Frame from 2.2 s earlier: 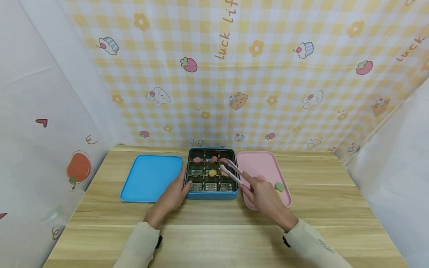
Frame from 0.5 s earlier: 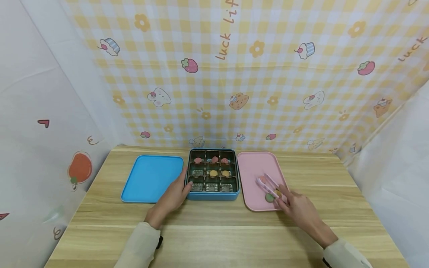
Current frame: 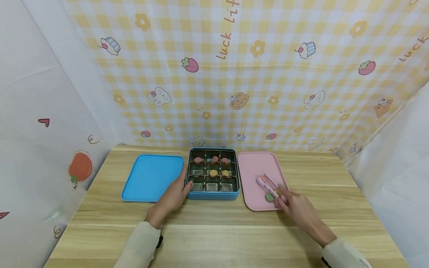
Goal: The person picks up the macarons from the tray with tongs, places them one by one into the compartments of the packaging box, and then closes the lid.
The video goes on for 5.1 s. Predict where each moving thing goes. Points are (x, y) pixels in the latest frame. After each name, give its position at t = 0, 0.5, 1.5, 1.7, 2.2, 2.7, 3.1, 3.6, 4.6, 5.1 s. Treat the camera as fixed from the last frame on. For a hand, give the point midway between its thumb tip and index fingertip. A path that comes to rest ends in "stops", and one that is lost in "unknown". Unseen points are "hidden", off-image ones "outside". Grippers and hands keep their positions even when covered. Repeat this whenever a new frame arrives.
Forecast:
pink tongs: (273, 189) (269, 186) (255, 173) (250, 171) (238, 171) (227, 173) (219, 176) (213, 178) (219, 179) (239, 174)
pink macaron: (263, 179) (259, 175) (245, 161) (239, 160) (227, 160) (216, 163) (209, 166) (202, 169) (196, 173) (196, 173)
right hand: (276, 194) (273, 191) (258, 180) (253, 178) (241, 176) (230, 179) (223, 180) (216, 182) (220, 183) (243, 181)

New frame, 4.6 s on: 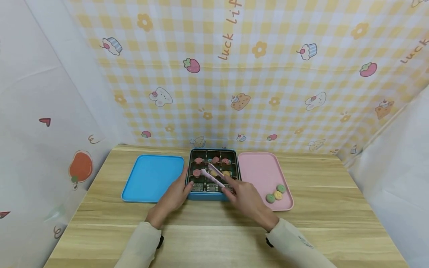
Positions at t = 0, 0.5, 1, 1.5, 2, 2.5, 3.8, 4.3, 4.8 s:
pink tongs: (219, 179) (239, 175) (260, 184) (275, 192) (289, 198) (293, 200) (276, 191) (266, 186) (257, 184)
green macaron: (281, 189) (281, 189) (281, 189) (281, 189) (281, 189) (281, 188) (264, 177) (255, 174) (245, 172)
right hand: (221, 183) (244, 181) (264, 189) (278, 199) (294, 204) (299, 205) (280, 196) (272, 193) (262, 190)

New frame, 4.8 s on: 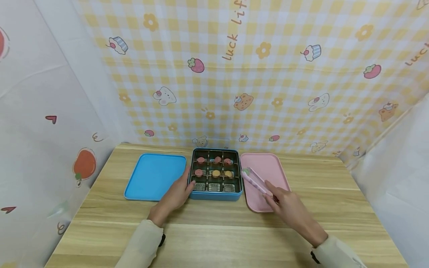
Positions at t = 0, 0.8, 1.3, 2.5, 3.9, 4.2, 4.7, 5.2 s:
pink tongs: (259, 184) (248, 190) (246, 191) (255, 191) (284, 208) (284, 208) (278, 203) (272, 195)
green macaron: (247, 172) (235, 179) (232, 181) (231, 189) stops
green macaron: (271, 200) (271, 200) (271, 200) (271, 200) (271, 200) (271, 199) (265, 194) (258, 185)
right hand: (264, 190) (252, 196) (251, 197) (259, 198) (291, 215) (291, 215) (285, 211) (278, 202)

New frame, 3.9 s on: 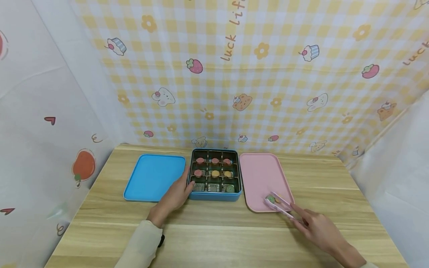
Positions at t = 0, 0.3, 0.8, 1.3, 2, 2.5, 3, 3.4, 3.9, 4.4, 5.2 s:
pink tongs: (284, 208) (284, 208) (277, 203) (271, 195) (255, 191) (244, 190) (237, 191) (235, 192) (235, 191) (236, 192) (265, 193)
green macaron: (271, 199) (270, 199) (264, 194) (257, 185) (241, 182) (229, 182) (222, 183) (221, 184) (220, 185) (215, 189) (215, 189)
right hand: (290, 215) (290, 215) (285, 210) (277, 202) (261, 197) (249, 197) (240, 196) (239, 197) (239, 197) (240, 197) (270, 200)

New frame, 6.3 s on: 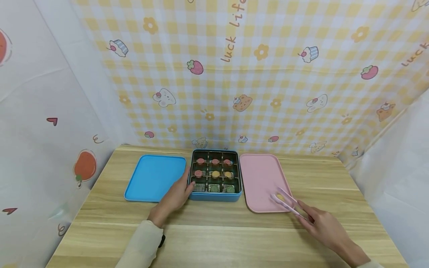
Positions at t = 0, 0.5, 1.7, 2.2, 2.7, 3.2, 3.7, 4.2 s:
pink tongs: (290, 205) (291, 206) (280, 200) (271, 193) (258, 188) (244, 182) (232, 182) (221, 186)
yellow macaron: (280, 197) (279, 197) (269, 190) (260, 183) (246, 179) (232, 174) (220, 174) (209, 180)
right hand: (297, 212) (297, 213) (286, 206) (277, 200) (263, 194) (248, 189) (236, 187) (224, 191)

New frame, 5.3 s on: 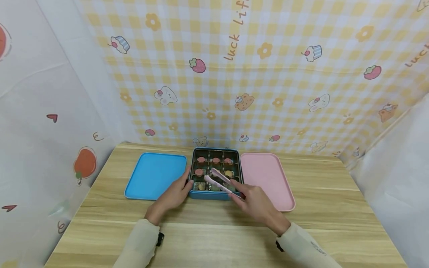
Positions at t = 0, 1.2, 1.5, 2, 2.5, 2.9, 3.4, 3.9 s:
pink tongs: (224, 184) (262, 177) (263, 181) (262, 187) (262, 187) (265, 191) stops
left hand: (188, 173) (189, 171) (189, 172) (189, 173) (188, 173) (174, 170) (151, 172) (138, 171)
right hand: (227, 189) (264, 184) (266, 186) (266, 197) (265, 198) (264, 182) (234, 179) (193, 186)

